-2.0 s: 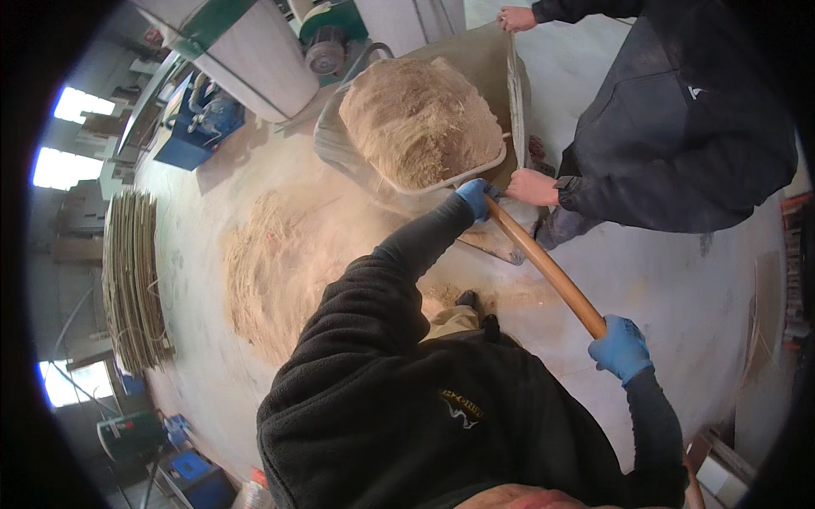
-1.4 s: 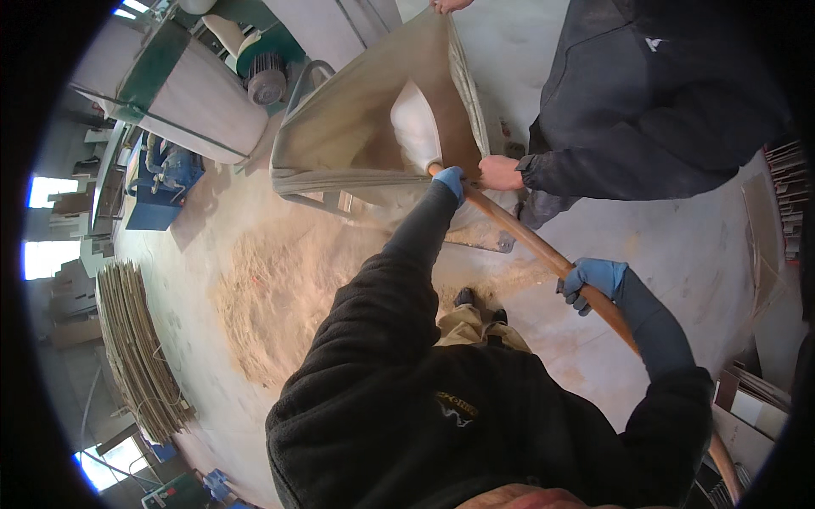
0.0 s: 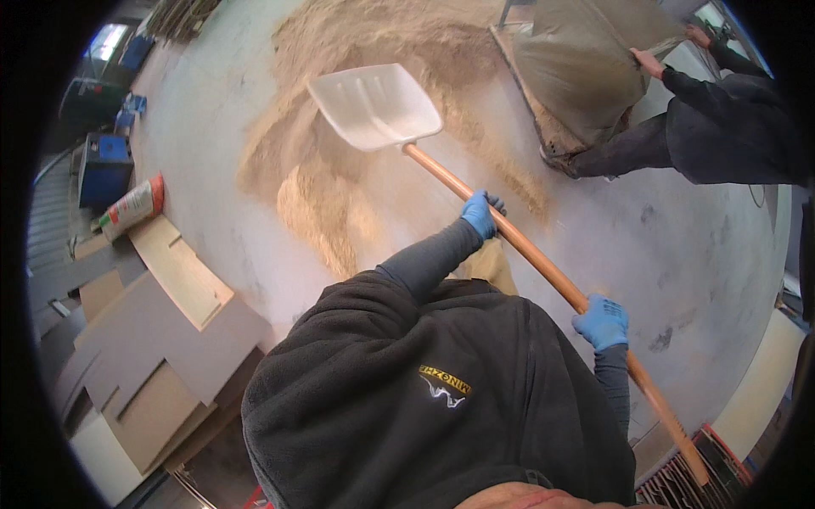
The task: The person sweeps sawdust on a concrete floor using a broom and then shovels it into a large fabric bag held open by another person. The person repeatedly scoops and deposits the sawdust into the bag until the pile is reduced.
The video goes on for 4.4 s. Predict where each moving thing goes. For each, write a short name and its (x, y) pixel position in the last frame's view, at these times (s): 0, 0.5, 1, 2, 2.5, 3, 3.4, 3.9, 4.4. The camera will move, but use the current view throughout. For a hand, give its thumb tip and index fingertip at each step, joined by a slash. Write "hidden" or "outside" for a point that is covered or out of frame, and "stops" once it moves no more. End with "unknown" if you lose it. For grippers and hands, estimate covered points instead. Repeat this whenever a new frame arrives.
white scoop shovel with wooden handle: (461, 191) (446, 314) (425, 355) (282, 338) (225, 321) (217, 353) (230, 382) (254, 380) (280, 377)
left hand: (486, 192)/(489, 199) (429, 282)/(432, 281) (452, 325)/(456, 324) (332, 308)/(335, 307) (265, 289)/(267, 290) (256, 326)/(255, 328) (266, 361)/(265, 362) (288, 389)/(289, 391) (293, 389)/(295, 390)
right hand: (585, 315)/(591, 310) (536, 369)/(541, 362) (583, 435)/(589, 431) (342, 464)/(335, 462) (220, 426)/(212, 421) (205, 450)/(204, 442) (215, 465)/(219, 461) (222, 474)/(227, 474) (245, 475)/(256, 475)

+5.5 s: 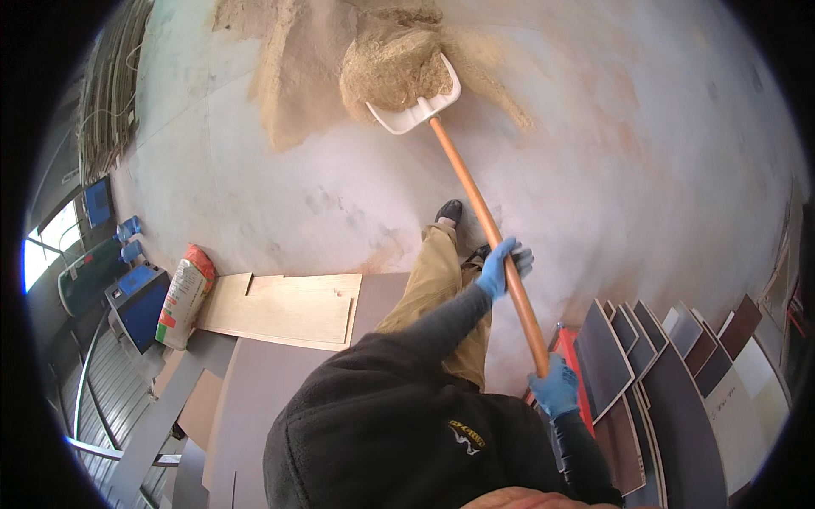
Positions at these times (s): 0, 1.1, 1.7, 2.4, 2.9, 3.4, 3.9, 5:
white scoop shovel with wooden handle: (479, 206) (391, 35) (402, 52) (403, 48) (404, 34) outside outside hidden
left hand: (512, 238)/(519, 244) (439, 63)/(430, 66) (401, 41)/(404, 49) (398, 34)/(401, 36) (398, 20)/(399, 22) outside outside unknown
right hand: (539, 376)/(552, 361) (454, 191)/(472, 204) (494, 216)/(512, 222) (475, 143)/(485, 139) (505, 137)/(514, 133) (550, 37)/(559, 37) unknown

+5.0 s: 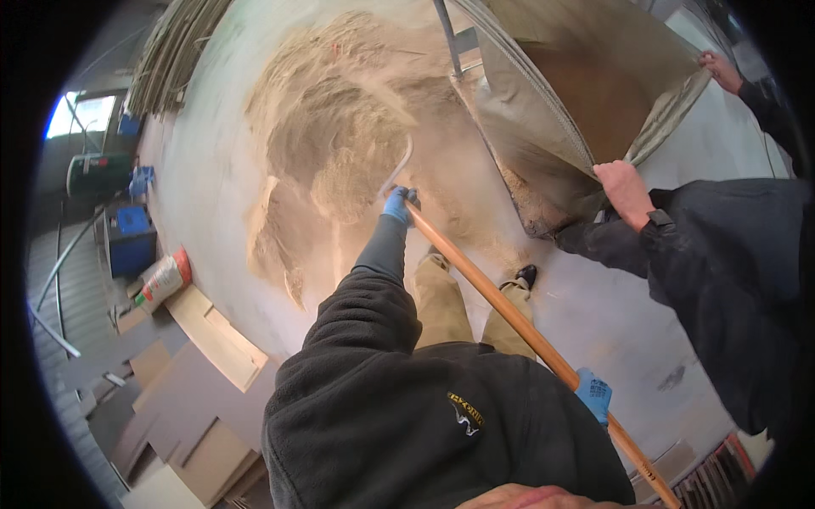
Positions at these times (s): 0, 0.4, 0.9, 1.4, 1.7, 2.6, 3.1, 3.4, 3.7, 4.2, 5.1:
white scoop shovel with wooden handle: (429, 232) (444, 237) (440, 221) (513, 167) (577, 172) (590, 239) (597, 221) (591, 181) (577, 238) (556, 393) (547, 503)
left hand: (403, 187)/(403, 188) (421, 196)/(423, 196) (420, 173)/(419, 172) (474, 94)/(472, 92) (550, 102)/(552, 104) (562, 173)/(562, 162) (572, 133)/(569, 131) (560, 109)/(556, 106) (518, 92)/(519, 91) (503, 330)/(511, 334) (497, 425)/(499, 422)
right hand: (564, 389)/(572, 381) (582, 397)/(594, 391) (579, 398)/(591, 391) (604, 415)/(617, 406) (614, 425)/(623, 421) (601, 401)/(596, 398) (598, 432)/(593, 425) (589, 427)/(585, 417) (595, 424)/(597, 412) (626, 437)/(628, 431) outside

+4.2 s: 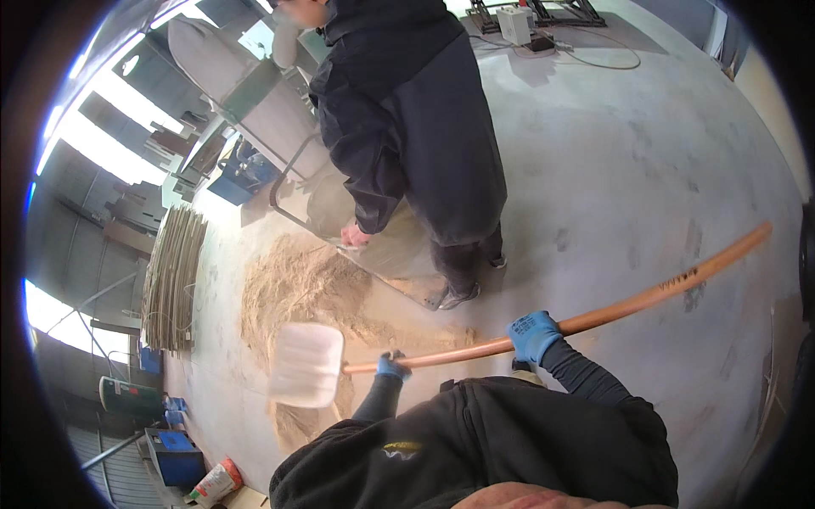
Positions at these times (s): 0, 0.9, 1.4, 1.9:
white scoop shovel with wooden handle: (427, 360) (502, 470) (618, 409) (654, 376)
left hand: (386, 353)/(392, 352) (457, 442)/(458, 439) (541, 391)/(544, 388) (580, 368)/(584, 366)
right hand: (521, 344)/(522, 340) (777, 295)/(773, 265) (790, 316)/(792, 295) (782, 341)/(788, 326)

